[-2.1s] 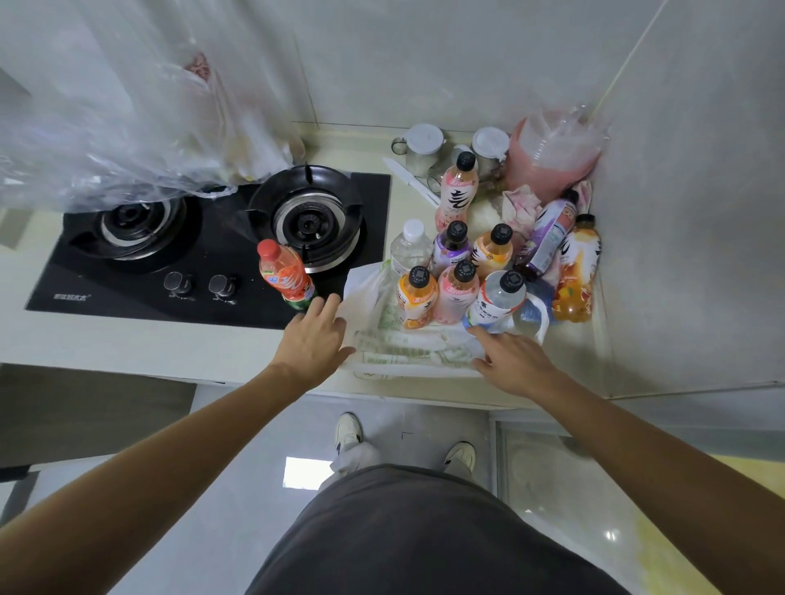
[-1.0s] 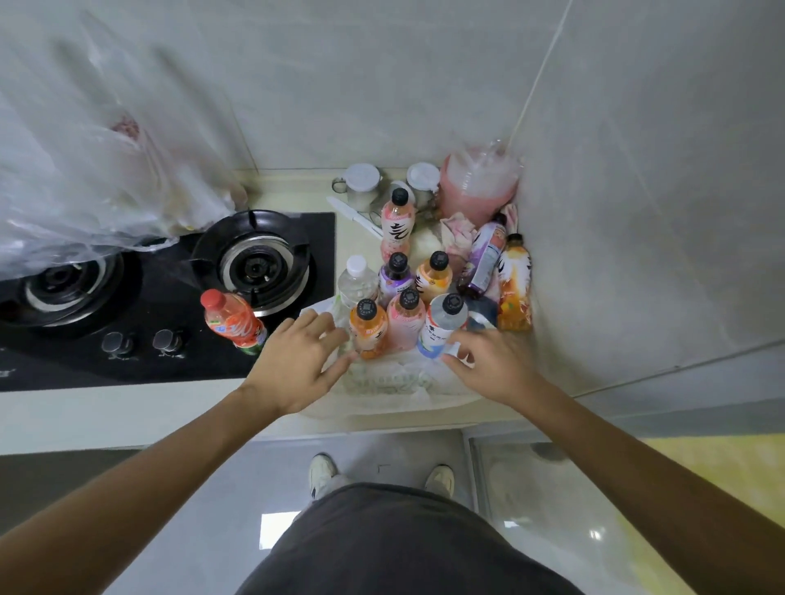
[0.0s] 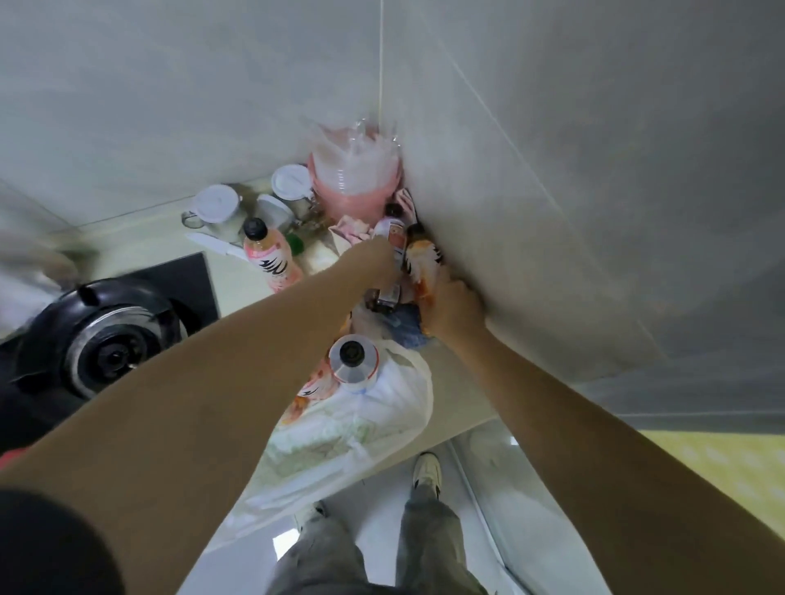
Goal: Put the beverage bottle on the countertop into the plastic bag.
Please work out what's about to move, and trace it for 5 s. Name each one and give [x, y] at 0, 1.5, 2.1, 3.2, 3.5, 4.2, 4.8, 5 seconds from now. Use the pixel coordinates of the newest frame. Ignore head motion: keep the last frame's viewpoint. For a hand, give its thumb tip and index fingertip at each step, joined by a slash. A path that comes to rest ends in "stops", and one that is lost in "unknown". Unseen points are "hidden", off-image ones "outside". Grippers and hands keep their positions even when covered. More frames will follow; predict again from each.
purple drink bottle with black cap: [391, 252] [298, 205] [291, 480] [331, 412] [332, 410] [331, 425] stops
orange drink bottle with black cap: [424, 270] [381, 242] [378, 460] [382, 404] [380, 410] [376, 415] stops
red-orange drink bottle with red cap: [50, 486] [50, 486] [50, 486] [50, 486] [50, 486] [50, 486] [90, 476] [68, 477]
left hand: [389, 275]/[378, 258] [351, 250]/[275, 195] [329, 515]/[268, 474] [351, 433]/[294, 400] [347, 442]/[292, 404] [223, 439]/[193, 405] [48, 442]/[28, 445] [44, 457]/[17, 475]
right hand: [422, 295]/[442, 273] [351, 292]/[410, 203] [350, 503]/[395, 423] [366, 440]/[388, 370] [361, 445]/[386, 374] [253, 402]/[268, 349] [244, 244]/[251, 221] [244, 244]/[257, 228]

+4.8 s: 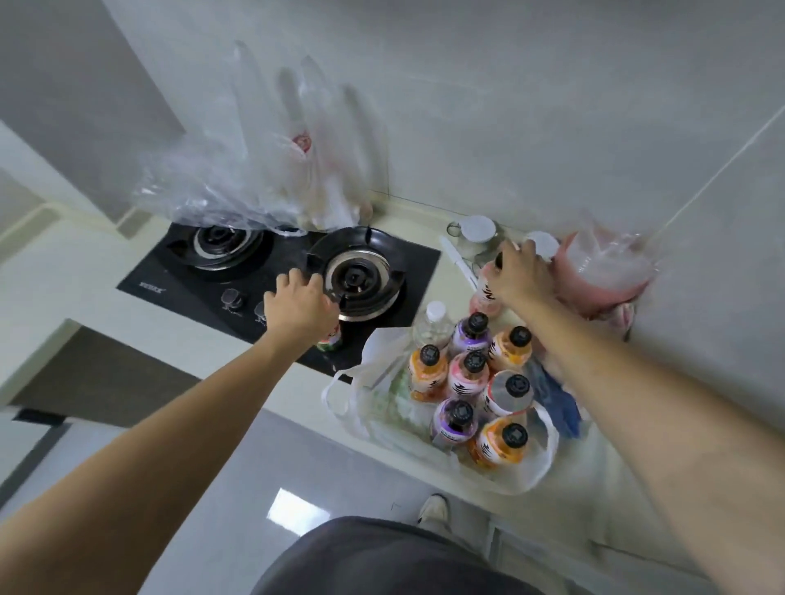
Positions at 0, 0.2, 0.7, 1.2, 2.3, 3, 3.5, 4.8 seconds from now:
red-orange drink bottle with red cap: [328, 329] [322, 321] [328, 319] [298, 340] [381, 369] [383, 365] [381, 360] [394, 349]
pink drink bottle with black cap: [489, 287] [489, 288] [454, 262] [390, 325] [412, 407] stops
white plastic bag with green print: [411, 420] [411, 420] [411, 420] [411, 420] [411, 420] [411, 420] [372, 440] [364, 449]
left hand: [330, 296]/[317, 291] [324, 302]/[305, 301] [332, 290]/[318, 290] [312, 304]/[298, 296] [396, 354]/[379, 339] [382, 353]/[376, 331] [372, 431]/[376, 398] [369, 324]/[372, 318]
right hand: [492, 265]/[505, 254] [490, 265]/[505, 261] [457, 236]/[471, 231] [385, 288]/[407, 289] [400, 402]/[421, 392] [380, 334]/[390, 332] [382, 337]/[393, 334] [490, 337]/[499, 328]

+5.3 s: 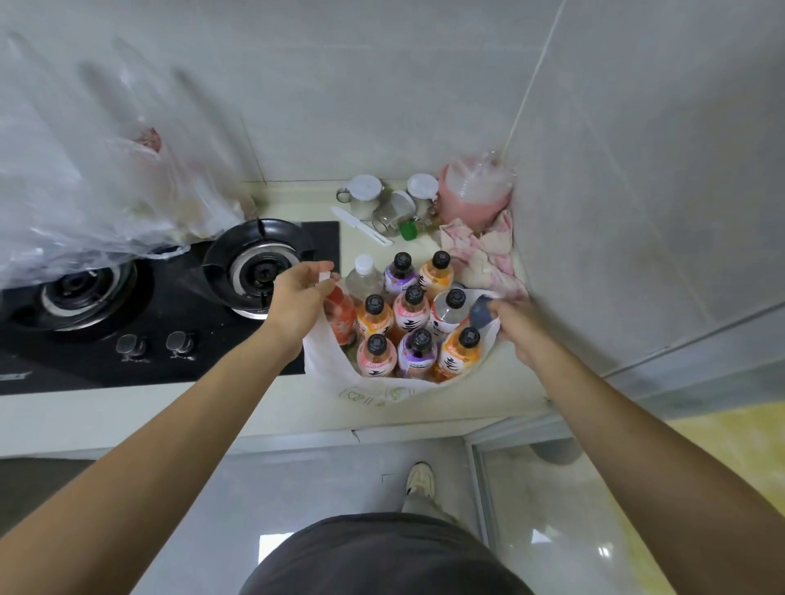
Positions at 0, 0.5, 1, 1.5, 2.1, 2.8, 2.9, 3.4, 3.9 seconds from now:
purple drink bottle with black cap: [417, 355] [417, 355] [417, 355] [416, 309] [406, 230] [382, 227] [378, 227] [374, 222] [374, 222]
orange drink bottle with black cap: [459, 352] [459, 352] [459, 352] [443, 293] hidden hidden hidden hidden hidden
pink drink bottle with black cap: [377, 357] [377, 357] [377, 357] [376, 306] [366, 226] hidden hidden hidden hidden
white plastic bag with green print: [392, 383] [401, 362] [434, 355] [460, 306] [411, 212] [400, 220] [400, 227] [399, 233] [400, 234]
left hand: [329, 282]/[333, 268] [346, 261]/[352, 238] [364, 227]/[378, 197] [339, 150]/[349, 116] [352, 69]/[349, 41] [352, 93]/[356, 70] [355, 103]/[359, 82] [362, 148]/[366, 131] [353, 152]/[352, 133]
right hand: [485, 310]/[484, 312] [515, 289]/[510, 298] [507, 240]/[509, 248] [505, 183]/[512, 191] [477, 110]/[474, 106] [455, 126]/[444, 137] [452, 133]/[442, 146] [441, 157]/[446, 152] [436, 150]/[450, 125]

